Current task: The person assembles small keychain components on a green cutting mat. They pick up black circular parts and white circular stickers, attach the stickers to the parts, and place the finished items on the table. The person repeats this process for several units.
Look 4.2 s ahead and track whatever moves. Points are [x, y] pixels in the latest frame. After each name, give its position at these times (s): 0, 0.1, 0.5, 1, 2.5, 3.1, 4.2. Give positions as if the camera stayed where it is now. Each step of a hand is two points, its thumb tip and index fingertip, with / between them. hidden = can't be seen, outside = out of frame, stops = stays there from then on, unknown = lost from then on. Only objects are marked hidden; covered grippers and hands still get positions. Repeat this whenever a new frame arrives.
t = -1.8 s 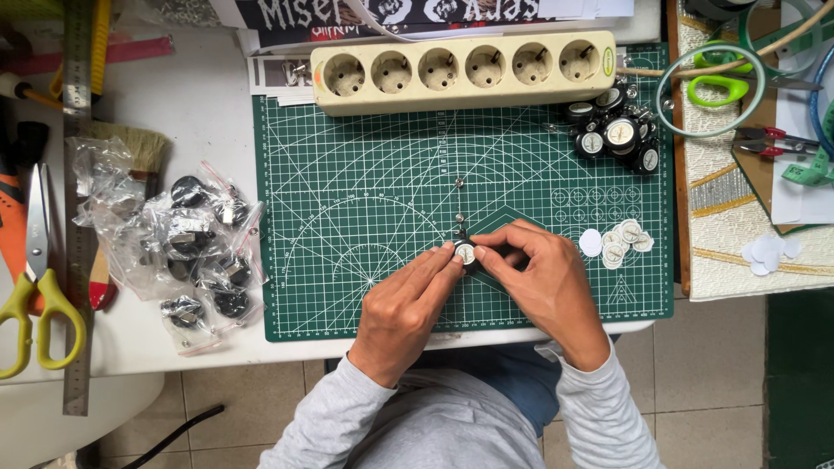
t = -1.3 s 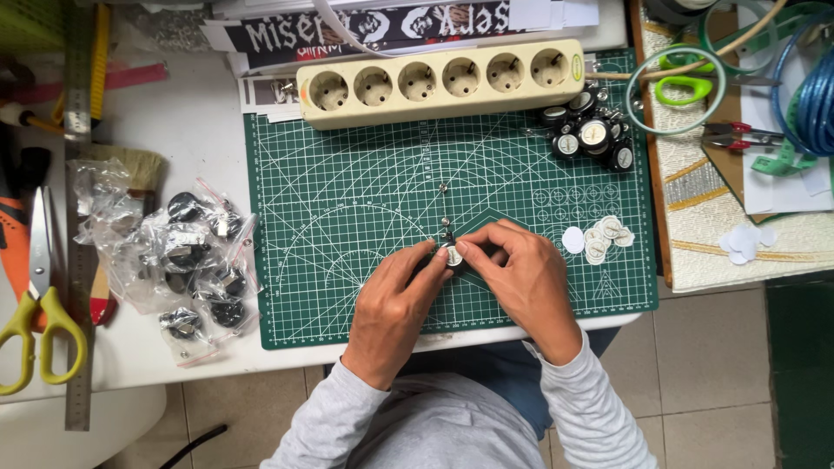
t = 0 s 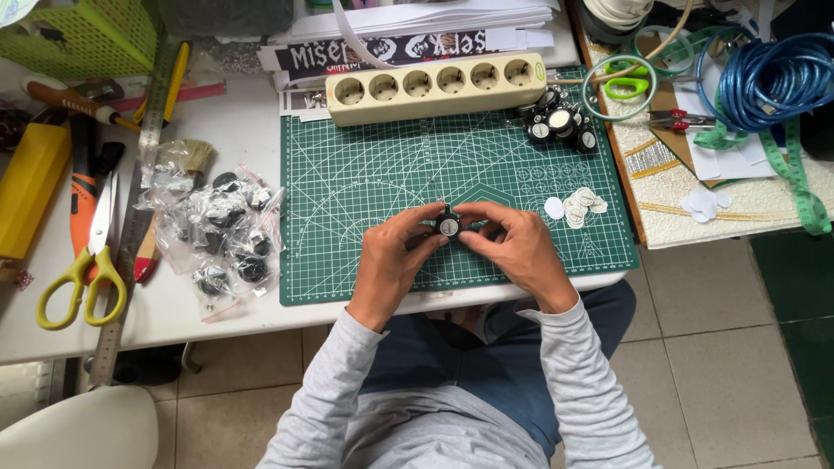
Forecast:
black badge reel with white sticker: [448, 227] [448, 227] [450, 225] [450, 225] [559, 149] stops
left hand: [445, 240]/[444, 203] [447, 238]/[446, 202] [446, 228]/[445, 209] [447, 226]/[447, 217] [448, 218]/[450, 206] [450, 222]/[452, 210] [276, 221]/[248, 200]
right hand: [461, 237]/[456, 212] [458, 238]/[456, 215] [459, 231]/[460, 217] [461, 235]/[461, 220] [585, 135]/[592, 128] [551, 155]/[572, 129] [449, 264]/[447, 252]

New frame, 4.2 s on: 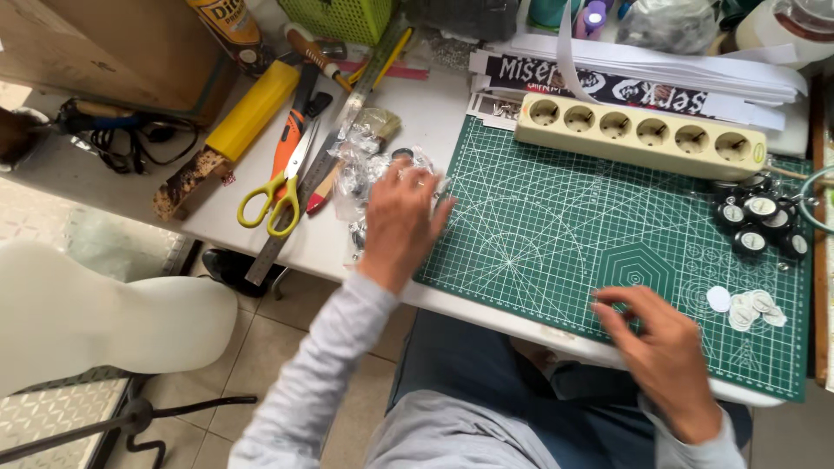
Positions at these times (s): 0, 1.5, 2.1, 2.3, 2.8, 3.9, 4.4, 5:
black badge reel: hidden [580, 251] [592, 274] [588, 273] [595, 280] [623, 282] [651, 281] [614, 286]
small clear plastic bag: hidden [565, 249] [580, 274] [577, 275] [578, 282] [586, 278] [456, 183] [443, 174]
left hand: [454, 202]/[441, 175] [537, 251]/[534, 207] [605, 289]/[613, 261] [607, 290]/[608, 267] [593, 281]/[593, 268] [591, 254]/[589, 277] [466, 173]/[447, 167] [628, 296]/[630, 266]
right hand: [598, 309]/[599, 296] [586, 261]/[589, 241] [627, 276]/[622, 284] [624, 275]/[627, 282] [623, 297]/[616, 287] [624, 307]/[624, 280] [656, 299]/[654, 271] [612, 311]/[624, 283]

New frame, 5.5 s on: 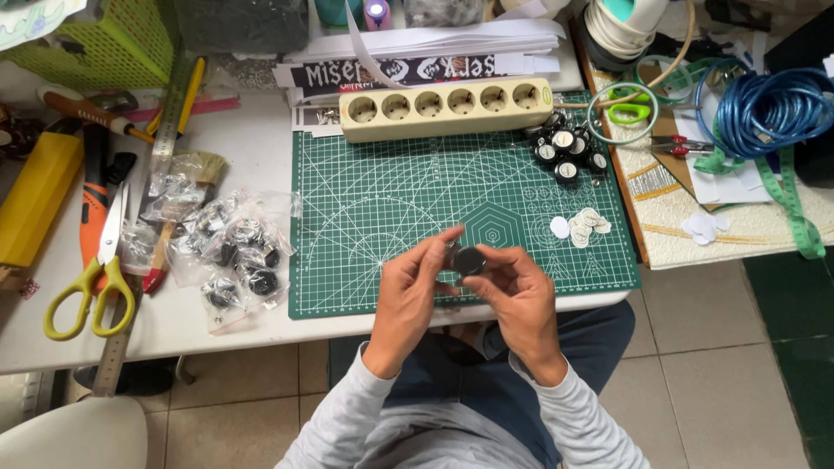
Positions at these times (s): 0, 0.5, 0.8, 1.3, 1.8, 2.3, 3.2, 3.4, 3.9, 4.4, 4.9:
black badge reel: [468, 262] [472, 262] [467, 269] [458, 275] [456, 215] [444, 211] [446, 219] stops
left hand: [442, 248]/[459, 231] [460, 268]/[465, 251] [458, 271]/[460, 258] [444, 273]/[449, 267] [409, 180]/[422, 151] [434, 225]/[429, 196] stops
right hand: [469, 282]/[476, 252] [469, 273]/[468, 248] [485, 262]/[469, 262] [463, 298]/[461, 254] [454, 226]/[465, 196] [450, 232]/[456, 195] [451, 238]/[456, 207] stops

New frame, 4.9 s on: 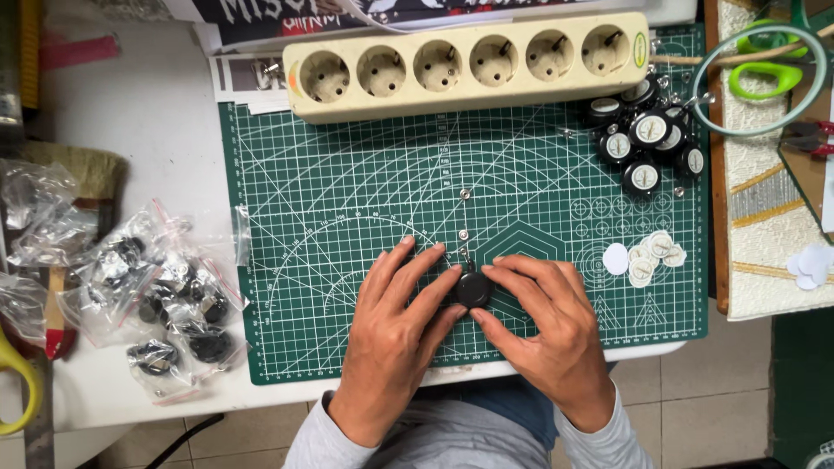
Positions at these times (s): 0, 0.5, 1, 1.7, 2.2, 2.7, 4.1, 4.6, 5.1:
round white printed sticker: hidden hidden hidden [658, 265] [639, 288] [620, 301] [527, 314] [521, 332] [520, 336]
left hand: [459, 309]/[455, 267] [460, 309]/[456, 267] [440, 286]/[446, 270] [448, 289]/[451, 269] [607, 333]/[604, 308] [606, 305]/[608, 302] [519, 346]/[516, 335] [519, 358]/[523, 328] [516, 363]/[524, 340]
right hand: [478, 313]/[489, 270] [501, 312]/[510, 272] [682, 271]/[692, 239] [657, 269]/[673, 246] [649, 295]/[648, 269] [661, 287]/[666, 260] [540, 322]/[534, 310] [526, 335]/[521, 316] [527, 339]/[520, 323]

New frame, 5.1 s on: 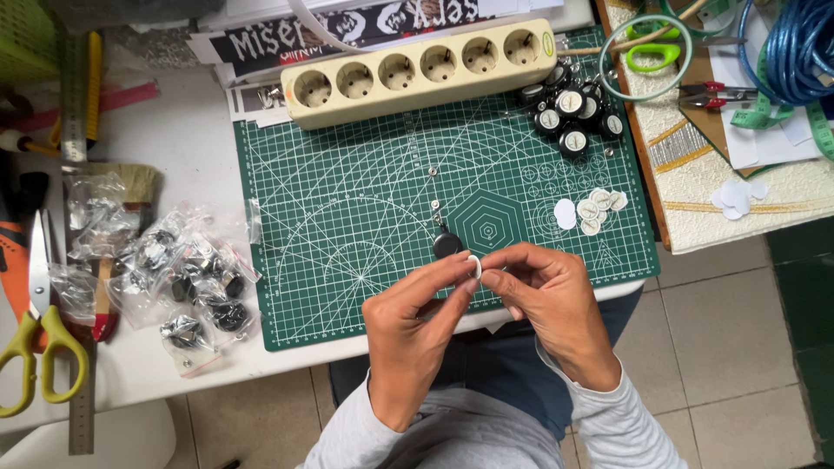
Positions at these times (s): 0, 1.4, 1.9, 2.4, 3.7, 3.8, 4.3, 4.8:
round white printed sticker: [476, 267] [477, 281] [477, 285] [477, 286] [472, 282] [473, 283] [476, 293] [479, 297]
left hand: [470, 282]/[471, 259] [472, 294]/[471, 279] [472, 299]/[471, 281] [472, 299]/[471, 281] [470, 293]/[470, 279] [473, 296]/[470, 278] [473, 309]/[473, 276] [470, 309]/[477, 278]
right hand: [486, 276]/[480, 266] [486, 284]/[479, 280] stops

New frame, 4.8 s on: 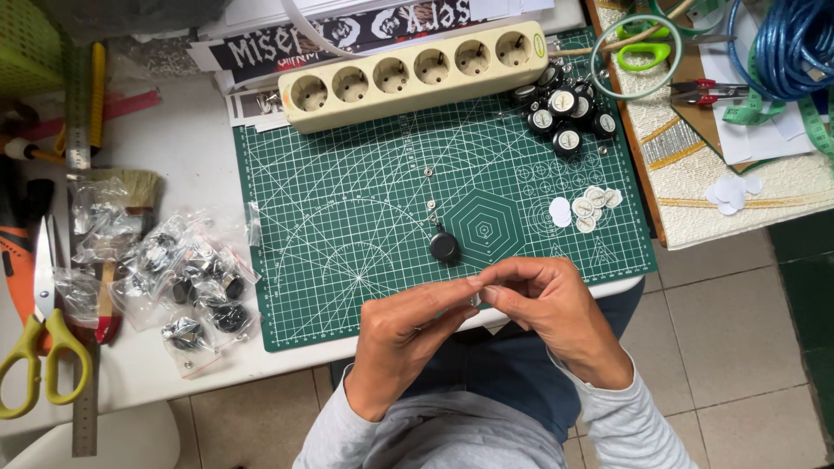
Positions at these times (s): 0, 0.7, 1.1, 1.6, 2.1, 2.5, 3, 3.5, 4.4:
round white printed sticker: [476, 297] [471, 296] [464, 293] [439, 287] [454, 279] [443, 277] [437, 275] [448, 279] [438, 262]
white sticker backing paper: hidden [477, 292] [476, 287] [719, 193] [759, 182] hidden hidden hidden hidden
left hand: [467, 309]/[473, 278] [466, 310]/[470, 284] [462, 309]/[463, 278] [444, 297]/[439, 264] [457, 293]/[451, 264] [443, 292]/[434, 265] [439, 292]/[433, 263] [450, 294]/[446, 255] [441, 277]/[428, 233]
right hand: [486, 290]/[474, 283] [489, 288]/[478, 287] [490, 284]/[477, 282] [721, 199]/[738, 179] [778, 189]/[783, 176] [764, 279]/[751, 274] [597, 346]/[614, 332] [546, 317]/[541, 301] [462, 284]/[458, 231]

